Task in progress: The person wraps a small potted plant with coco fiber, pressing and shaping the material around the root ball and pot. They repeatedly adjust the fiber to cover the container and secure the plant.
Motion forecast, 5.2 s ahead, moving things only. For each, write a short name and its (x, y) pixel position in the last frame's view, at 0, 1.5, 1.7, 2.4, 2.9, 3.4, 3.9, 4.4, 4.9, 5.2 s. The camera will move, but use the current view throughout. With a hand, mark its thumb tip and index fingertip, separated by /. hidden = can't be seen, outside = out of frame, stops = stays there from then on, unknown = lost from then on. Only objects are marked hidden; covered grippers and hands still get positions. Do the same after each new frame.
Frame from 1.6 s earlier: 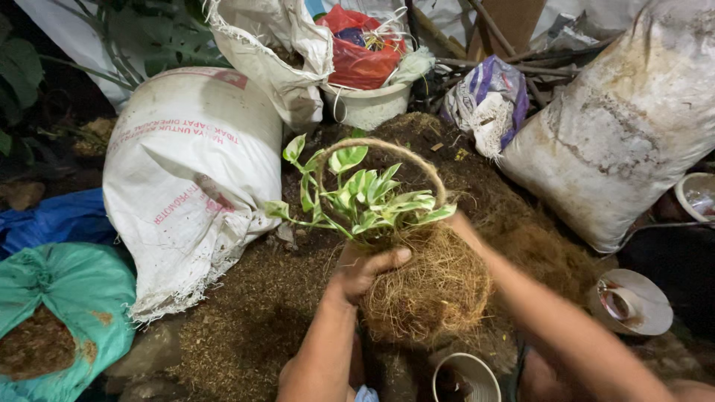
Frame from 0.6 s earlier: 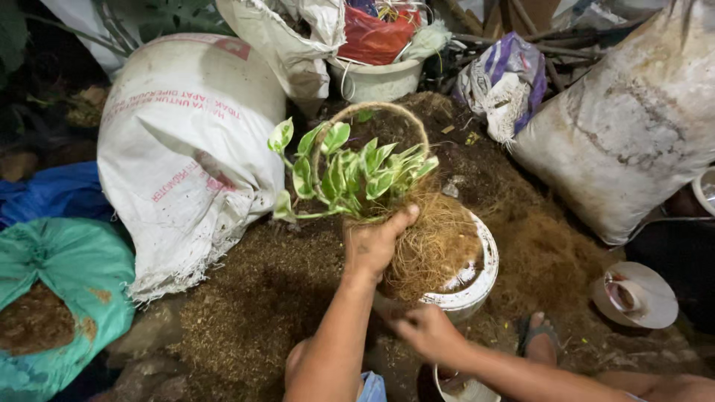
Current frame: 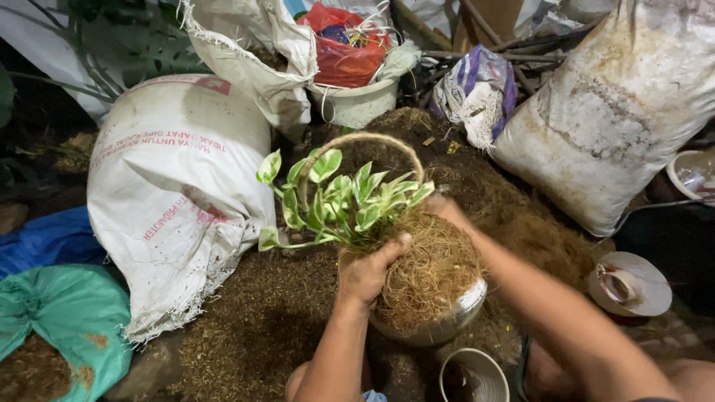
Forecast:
variegated plant in coco fiber ball with rope hoop: (416, 252) (409, 258) (414, 264) (402, 268) (455, 275) (446, 262) (454, 289) (451, 291) (438, 272) (443, 269)
left hand: (406, 239)/(397, 229) (411, 248)/(392, 225) (397, 257)/(394, 225) (373, 267)/(383, 239) (439, 253)/(419, 229) (442, 272)/(415, 248) (434, 294)/(436, 251) (417, 282)/(431, 252) (411, 264)/(421, 250) (422, 265)/(425, 256)
right hand: (414, 213)/(410, 212) (439, 211)/(433, 203) (434, 195)/(429, 190) (482, 296)/(473, 288) (465, 239)/(458, 238) (494, 224)/(482, 226) (512, 209)/(506, 212) (450, 251)/(438, 253) (474, 272)/(473, 236) (466, 266)/(480, 241)

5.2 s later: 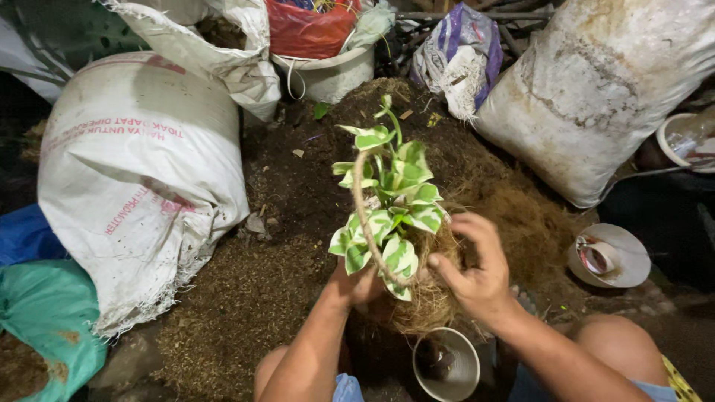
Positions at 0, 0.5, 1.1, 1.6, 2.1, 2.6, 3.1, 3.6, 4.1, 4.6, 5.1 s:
variegated plant in coco fiber ball with rope hoop: (413, 259) (402, 271) (401, 269) (356, 247) (361, 234) (351, 216) (385, 247) (385, 233) (402, 254) (385, 239) (407, 269)
left hand: (394, 255)/(399, 243) (397, 260)/(395, 248) (396, 274)/(393, 248) (316, 235)/(345, 211) (314, 213)/(339, 202) (310, 205)/(336, 192) (367, 234)/(372, 207) (357, 216)/(370, 200) (393, 239)/(391, 215) (385, 220)/(377, 211) (409, 254)/(403, 233)
right hand: (435, 258)/(448, 231) (431, 269)/(433, 233) (447, 233)/(432, 232) (464, 250)/(454, 257) (421, 256)/(408, 257) (408, 311)/(403, 309) (460, 231)/(439, 216) (398, 334)/(394, 330) (435, 187)/(423, 180) (435, 346)/(424, 337) (420, 204)/(416, 202)

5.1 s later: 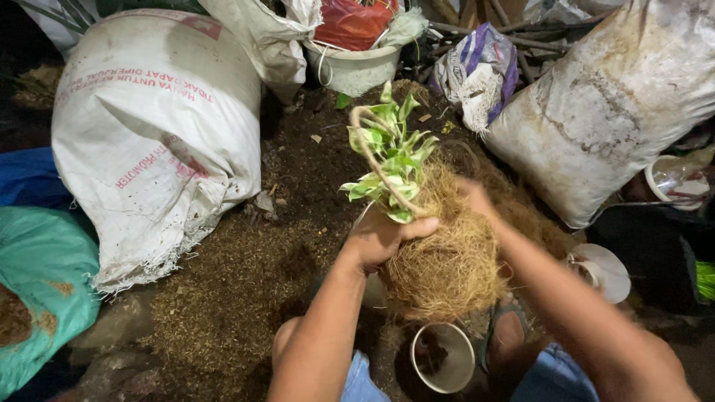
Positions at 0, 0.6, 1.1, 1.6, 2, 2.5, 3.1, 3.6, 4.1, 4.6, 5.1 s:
variegated plant in coco fiber ball with rope hoop: (433, 243) (429, 247) (432, 243) (428, 252) (422, 246) (442, 262) (442, 257) (456, 260) (444, 227) (431, 233) (428, 214)
left hand: (443, 226)/(430, 211) (410, 217)/(417, 206) (406, 231)/(413, 213) (403, 235)/(411, 217) (396, 227)/(411, 208) (417, 242)/(436, 220) (432, 244)/(418, 246) (443, 261)/(442, 237) (409, 214)/(433, 202) (427, 225)/(421, 196) (396, 206)/(420, 184)
right hand: (442, 192)/(439, 189) (495, 208)/(482, 194) (421, 255)/(417, 248) (495, 259)/(480, 241) (419, 271)/(416, 268) (488, 209)/(481, 208) (504, 221)/(497, 217) (504, 230)/(497, 227) (437, 254)/(434, 254) (492, 259)/(482, 238) (413, 296)/(411, 293)

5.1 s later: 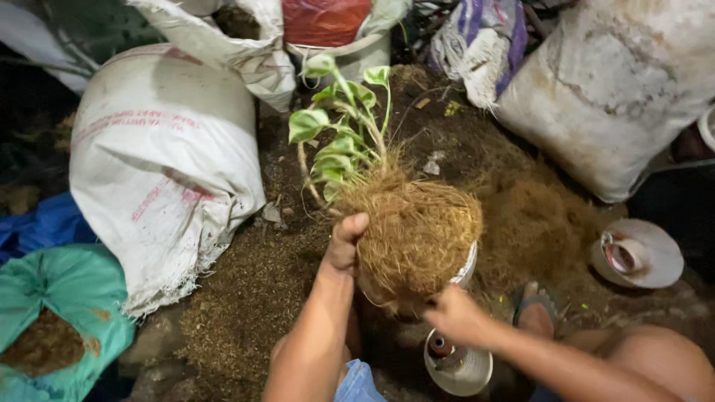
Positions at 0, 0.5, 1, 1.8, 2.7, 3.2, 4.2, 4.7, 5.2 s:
variegated plant in coco fiber ball with rope hoop: (407, 226) (439, 262) (402, 235) (401, 220) (444, 237) (448, 233) (444, 230) (452, 240) (448, 214)
left hand: (368, 223)/(397, 192) (402, 252)/(430, 217) (366, 232)/(388, 188) (377, 224)/(385, 187) (434, 251)/(415, 188) (384, 220)/(393, 198) (379, 215)/(405, 203) (376, 214)/(422, 199) (362, 214)/(383, 188)
right hand: (416, 303)/(415, 300) (467, 212)/(461, 208) (457, 331)/(444, 315) (460, 252)/(439, 243) (477, 219)/(452, 209) (502, 205)/(472, 198) (526, 190)/(456, 187) (495, 216)/(465, 191) (521, 193)/(472, 180)

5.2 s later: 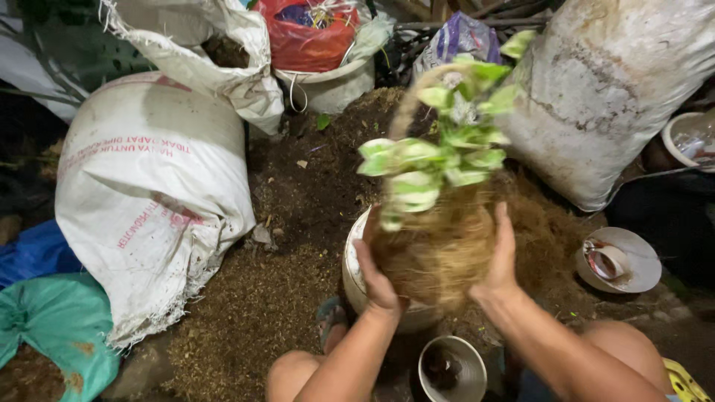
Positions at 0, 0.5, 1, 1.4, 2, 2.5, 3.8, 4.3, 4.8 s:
variegated plant in coco fiber ball with rope hoop: (433, 229) (409, 236) (414, 215) (433, 221) (413, 221) (411, 227) (438, 245) (433, 250) (428, 242)
left hand: (351, 232)/(371, 206) (329, 216)/(374, 207) (347, 226)/(384, 201) (347, 227)/(395, 205) (361, 210)/(402, 197) (363, 220)/(400, 208) (365, 212)/(388, 209) (348, 225)/(385, 206) (344, 230)/(370, 213)
right hand: (502, 206)/(455, 196) (475, 198)/(428, 198) (488, 197)/(442, 189) (489, 202)/(453, 197) (515, 184)/(454, 176) (499, 198)/(440, 191) (489, 197)/(441, 188) (464, 211)/(431, 202) (491, 208)/(431, 202)

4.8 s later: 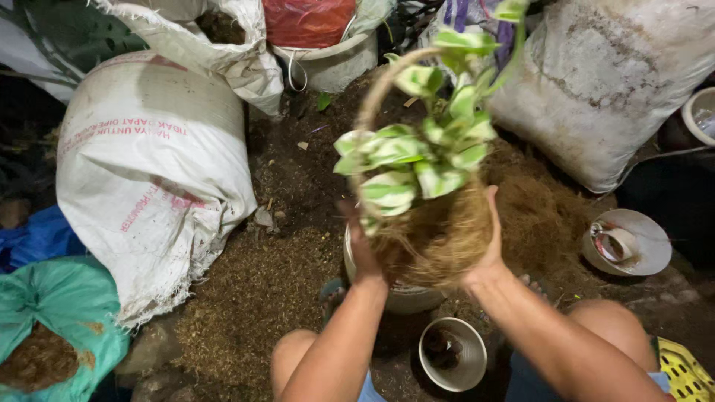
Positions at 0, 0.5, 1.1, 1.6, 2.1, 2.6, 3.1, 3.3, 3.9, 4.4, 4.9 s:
variegated plant in coco fiber ball with rope hoop: (429, 221) (409, 214) (404, 200) (419, 197) (414, 217) (378, 196) (376, 209) (377, 226) (384, 226) (387, 222) (383, 226)
loose pile of brown coco fiber: (534, 214) (534, 214) (534, 214) (534, 214) (534, 214) (534, 214) (534, 214) (534, 214) (522, 210) (527, 207) (518, 211)
left hand: (342, 210)/(370, 192) (332, 211)/(372, 185) (336, 216)/(371, 185) (351, 203)/(368, 198) (389, 214)/(391, 199) (346, 190)/(353, 167) (350, 203)/(357, 193) (366, 220)/(361, 222) (382, 224)/(353, 217) (392, 233)/(350, 227) (387, 238)/(329, 233)
right hand: (495, 184)/(432, 180) (505, 191)/(450, 173) (497, 188)/(449, 172) (488, 166)/(435, 167) (485, 166)/(444, 174) (535, 132)/(536, 127) (493, 247)/(505, 242) (486, 272)/(507, 261) (533, 214)/(548, 208) (565, 194)/(569, 181) (518, 213)/(527, 215)

